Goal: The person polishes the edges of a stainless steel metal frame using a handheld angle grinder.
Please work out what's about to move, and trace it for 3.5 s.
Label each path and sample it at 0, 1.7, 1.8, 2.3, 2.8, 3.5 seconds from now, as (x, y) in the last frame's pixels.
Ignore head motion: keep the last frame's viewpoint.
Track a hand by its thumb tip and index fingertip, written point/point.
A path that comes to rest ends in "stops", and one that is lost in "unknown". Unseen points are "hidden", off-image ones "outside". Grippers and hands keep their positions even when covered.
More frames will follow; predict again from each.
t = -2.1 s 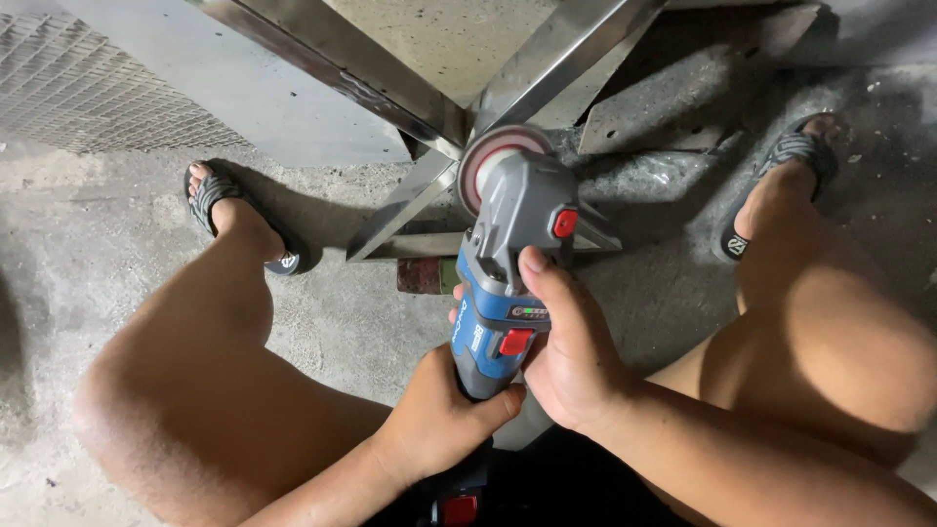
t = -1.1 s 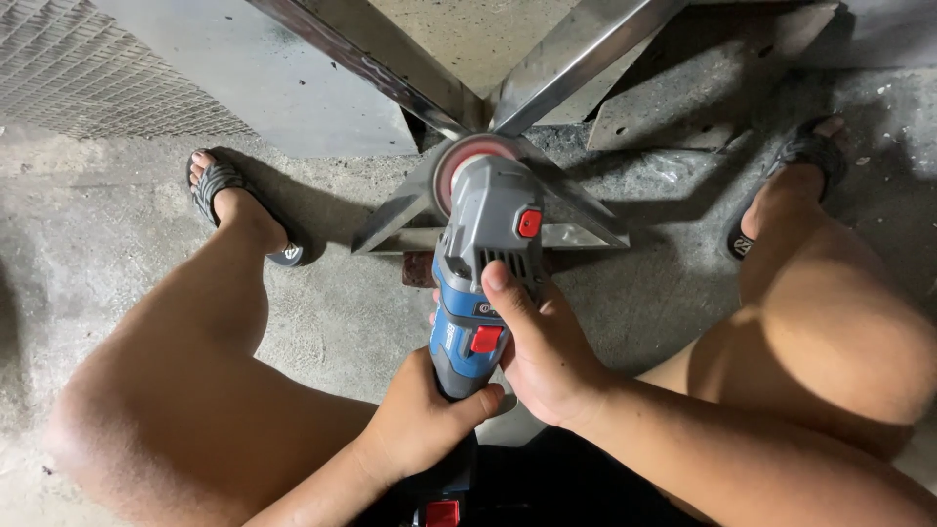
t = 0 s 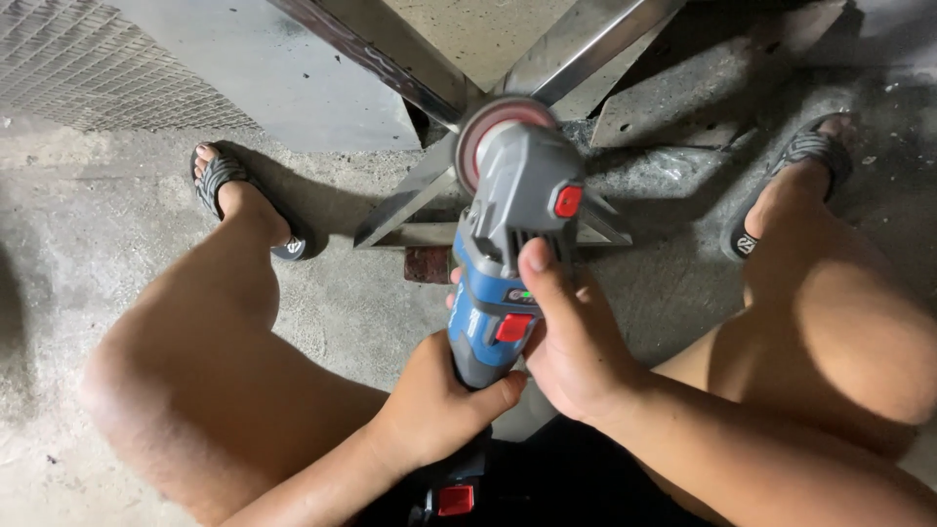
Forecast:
blue and gray cordless angle grinder: (504, 265) (643, 302) (641, 301) (662, 291) (582, 241) (574, 217)
left hand: (512, 389)/(503, 368) (313, 395)/(332, 358) (230, 304)/(226, 295) (534, 494)/(534, 398) (552, 350)/(548, 287) (571, 347)/(560, 294)
right hand: (534, 257)/(479, 232) (615, 329)/(599, 280) (610, 330)/(595, 286) (614, 330)/(601, 272) (515, 289)/(541, 209) (508, 262)/(544, 205)

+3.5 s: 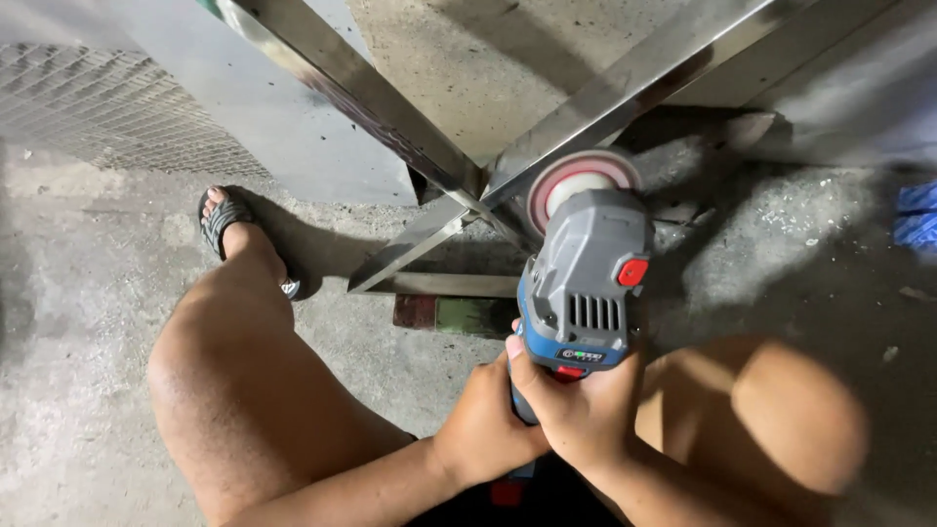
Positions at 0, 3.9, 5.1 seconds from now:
blue and gray cordless angle grinder: (568, 310) (580, 302) (586, 298)
left hand: (560, 424)/(551, 372) (563, 411)/(561, 357) (565, 406)/(563, 349)
right hand: (513, 350)/(546, 304) (529, 330)/(585, 273) (532, 327)/(570, 280)

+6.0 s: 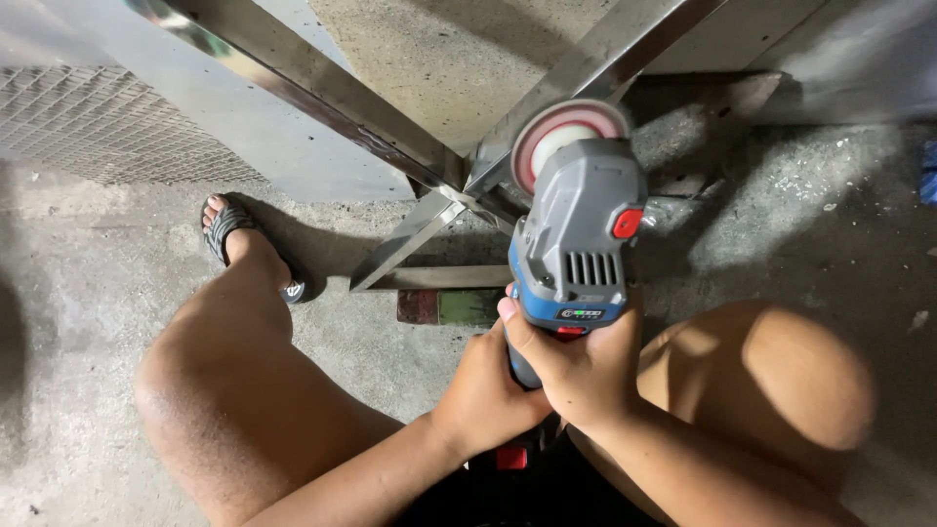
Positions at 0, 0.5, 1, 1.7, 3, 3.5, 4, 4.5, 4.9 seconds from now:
blue and gray cordless angle grinder: (564, 278) (542, 286) (557, 280) (549, 284) (556, 283) (570, 279) (555, 286) stops
left hand: (557, 387)/(549, 330) (553, 399)/(554, 343) (556, 389)/(550, 336) (553, 395)/(556, 342) (559, 394)/(560, 339) (566, 386)/(564, 333) (562, 398)/(555, 353) (557, 393)/(545, 354) (550, 395)/(539, 352)
right hand: (510, 314)/(540, 263) (498, 324)/(538, 262) (508, 314)/(541, 263) (503, 321)/(551, 258) (509, 319)/(561, 250) (517, 312)/(574, 241) (538, 331)/(580, 240) (586, 302)/(576, 250) (586, 299)/(557, 243)

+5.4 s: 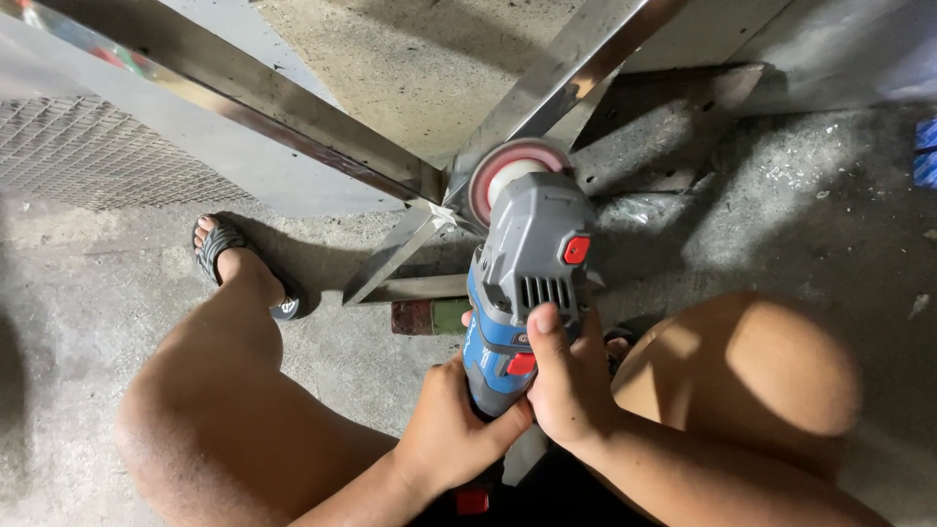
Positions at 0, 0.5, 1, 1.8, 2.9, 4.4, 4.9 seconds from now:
blue and gray cordless angle grinder: (517, 300) (526, 289) (539, 278) (544, 278) (538, 282) (511, 300) (508, 301)
left hand: (524, 408)/(510, 376) (528, 400)/(517, 359) (535, 386)/(526, 344) (541, 383)/(530, 337) (546, 383)/(536, 339) (541, 403)/(535, 375) (541, 405)/(532, 373)
right hand: (537, 320)/(528, 260) (559, 304)/(524, 247) (573, 290)/(550, 226) (578, 284)/(541, 234) (569, 285)/(550, 227) (528, 304)/(519, 256) (522, 307)/(515, 256)

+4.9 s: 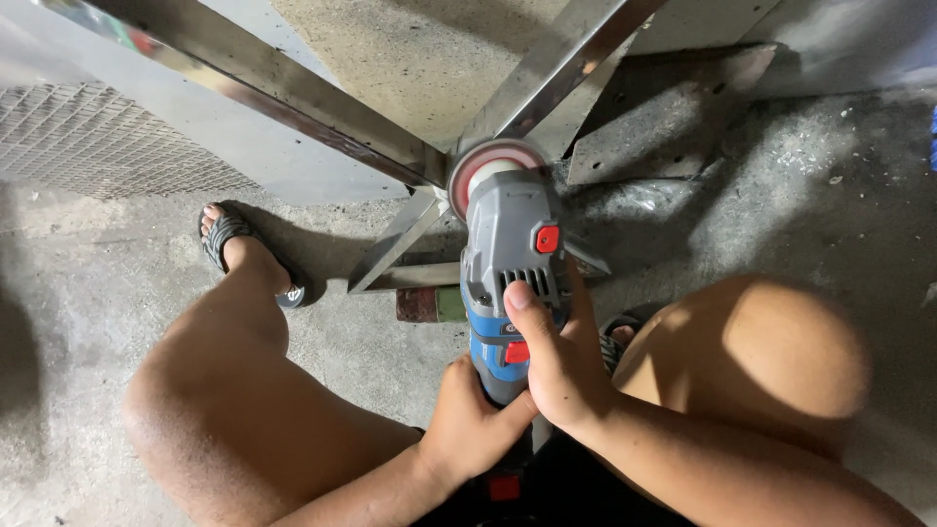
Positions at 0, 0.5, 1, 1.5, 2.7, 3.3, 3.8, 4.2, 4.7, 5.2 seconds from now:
blue and gray cordless angle grinder: (507, 290) (508, 286) (507, 286) (507, 286) (515, 282) (512, 285) (509, 282) (507, 283) (519, 282) (529, 279)
left hand: (539, 394)/(531, 363) (541, 392)/(534, 361) (542, 392)/(533, 362) (544, 392)/(534, 359) (543, 387)/(536, 353) (546, 387)/(538, 356) (547, 385)/(538, 351) (549, 390)/(539, 349) (540, 386)/(537, 355) (539, 382)/(525, 343)
right hand: (518, 295)/(513, 244) (524, 293)/(517, 242) (521, 292)/(514, 243) (518, 293)/(512, 240) (533, 287)/(525, 243) (525, 291)/(520, 238) (521, 291)/(516, 241) (509, 294)/(512, 238) (533, 291)/(528, 242) (553, 285)/(523, 235)

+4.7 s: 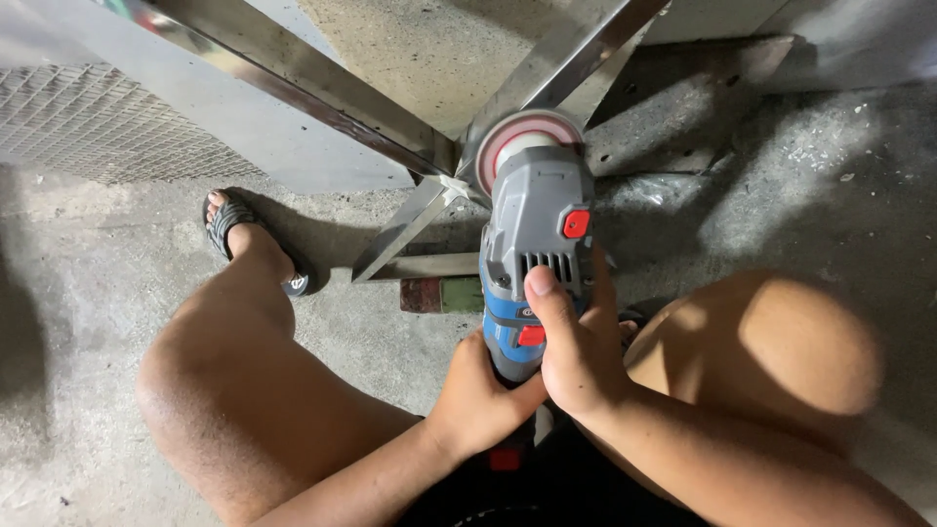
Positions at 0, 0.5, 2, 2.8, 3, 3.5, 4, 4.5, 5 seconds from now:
blue and gray cordless angle grinder: (527, 272) (538, 269) (566, 261) (544, 271) (546, 271) (534, 278) (521, 278) (519, 278) (535, 271)
left hand: (547, 377)/(544, 346) (547, 373)/(532, 334) (562, 370)/(545, 327) (550, 381)/(538, 355) (542, 387)/(531, 353) (518, 381)/(492, 378) (509, 371)/(488, 366) (511, 370)/(491, 362) (523, 365)/(502, 344)
right hand: (543, 280)/(538, 232) (565, 274)/(533, 223) (592, 271)/(576, 204) (550, 288)/(562, 221) (554, 294)/(554, 228) (561, 294)/(515, 237) (546, 289)/(508, 232) (544, 287)/(502, 236) (572, 280)/(516, 229)

